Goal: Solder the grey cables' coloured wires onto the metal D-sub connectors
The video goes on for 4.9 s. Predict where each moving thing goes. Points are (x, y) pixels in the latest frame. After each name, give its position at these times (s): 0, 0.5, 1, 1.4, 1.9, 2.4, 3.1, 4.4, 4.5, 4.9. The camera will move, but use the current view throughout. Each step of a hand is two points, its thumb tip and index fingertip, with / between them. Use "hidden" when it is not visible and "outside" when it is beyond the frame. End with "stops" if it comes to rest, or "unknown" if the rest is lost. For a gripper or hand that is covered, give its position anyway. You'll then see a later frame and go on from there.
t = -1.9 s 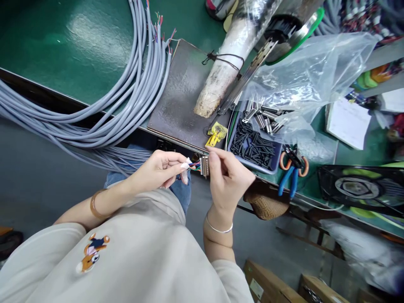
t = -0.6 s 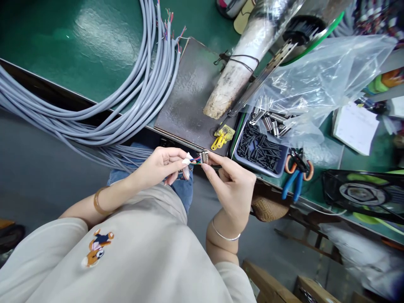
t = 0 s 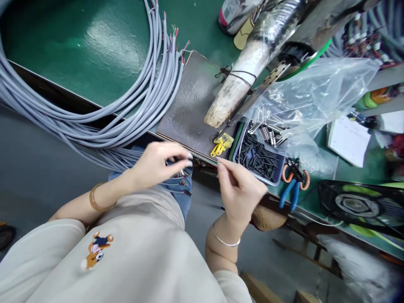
grey cable with coloured wires: hidden (151, 115) (221, 159) (208, 163) (198, 155) (200, 156) stops
left hand: (189, 161)/(189, 160) (154, 118)/(156, 112) (224, 170)/(224, 169) (213, 170)/(210, 168) (205, 159)/(201, 153) (205, 161)/(200, 158) (208, 161)/(200, 159) (211, 157)/(200, 167) stops
right hand: (222, 164)/(217, 159) (266, 173)/(267, 161) (268, 169)/(252, 166) (219, 160)/(216, 162) (212, 162)/(207, 166) (209, 159)/(207, 158) (211, 160)/(208, 162) (230, 160)/(223, 161) (220, 159)/(216, 160) (210, 157)/(209, 161)

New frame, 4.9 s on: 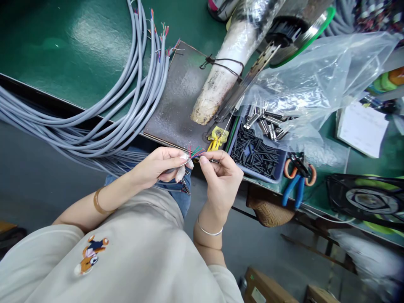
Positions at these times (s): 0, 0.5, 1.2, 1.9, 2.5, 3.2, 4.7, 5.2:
grey cable with coloured wires: (190, 157) (190, 158) (190, 158) (190, 165) (190, 162) (185, 166) (180, 158) (215, 225)
left hand: (196, 157)/(190, 170) (198, 159)/(189, 170) (199, 162)/(189, 166) (199, 173)/(193, 169) (199, 166)/(190, 166) (201, 174)/(188, 169) (196, 165)/(182, 165) (212, 217)/(214, 229)
right hand: (200, 157)/(200, 160) (198, 158)/(198, 161) (199, 158)/(197, 160) (199, 163)/(199, 166) (198, 159)/(198, 163) (197, 162)/(196, 166) (206, 167)/(202, 179) (254, 163)/(256, 167)

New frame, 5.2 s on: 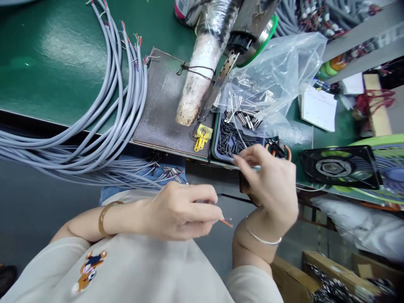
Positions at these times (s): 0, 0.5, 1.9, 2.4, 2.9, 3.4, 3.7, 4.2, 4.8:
grey cable with coloured wires: (213, 215) (156, 154) (181, 147) (182, 143) stops
left hand: (210, 209)/(213, 219) (166, 154)/(160, 156) (192, 150)/(184, 153) (192, 145)/(185, 149) stops
right hand: (238, 153)/(240, 157) (229, 110)/(226, 111) (200, 155)/(203, 159) (200, 152)/(202, 155) (198, 149)/(199, 151) stops

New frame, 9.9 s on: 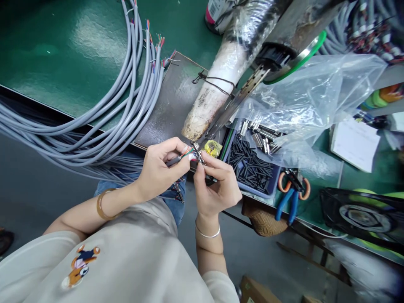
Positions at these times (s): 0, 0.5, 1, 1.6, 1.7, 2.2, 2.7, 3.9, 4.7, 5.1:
grey cable with coloured wires: (181, 157) (182, 156) (182, 156) (182, 156) (182, 156) (180, 157) (180, 169) (180, 166) (181, 155) (181, 158)
metal D-sub connector: (198, 154) (197, 153) (198, 154) (197, 154) (198, 154) (197, 154) (199, 166) (193, 161) (199, 152) (198, 153)
left hand: (192, 158)/(186, 161) (191, 156)/(187, 161) (192, 155)/(188, 160) (191, 155)/(189, 160) (191, 154)/(189, 160) (190, 156)/(188, 161) (187, 176)/(189, 166) (191, 171)/(177, 168) (192, 156)/(186, 156) (191, 159)/(185, 161)
right hand: (196, 165)/(199, 170) (195, 164)/(198, 169) (193, 163)/(198, 169) (194, 163)/(198, 169) (194, 162)/(198, 169) (192, 165)/(194, 170) (222, 178)/(223, 178) (195, 173)/(196, 177) (197, 164)/(200, 169) (197, 165)/(200, 172)

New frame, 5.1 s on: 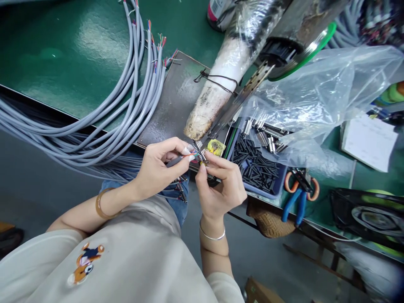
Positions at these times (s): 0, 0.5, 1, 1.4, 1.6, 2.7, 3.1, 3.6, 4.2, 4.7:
grey cable with coloured wires: (183, 157) (183, 155) (182, 164) (179, 170) (179, 170) (182, 158) (183, 156) stops
metal D-sub connector: (200, 152) (202, 152) (201, 156) (198, 161) (197, 161) (197, 151) (201, 151) stops
left hand: (194, 159)/(188, 160) (191, 156)/(188, 161) (187, 171)/(189, 161) (182, 180)/(183, 172) (187, 179)/(184, 171) (190, 160)/(185, 161) (190, 157)/(187, 160) stops
right hand: (200, 165)/(202, 172) (198, 163)/(200, 168) (204, 167)/(206, 174) (202, 172)/(204, 179) (203, 172)/(205, 178) (198, 165)/(199, 172) (199, 162)/(202, 169) (198, 159)/(200, 164) (196, 163)/(197, 170) (197, 158)/(199, 160)

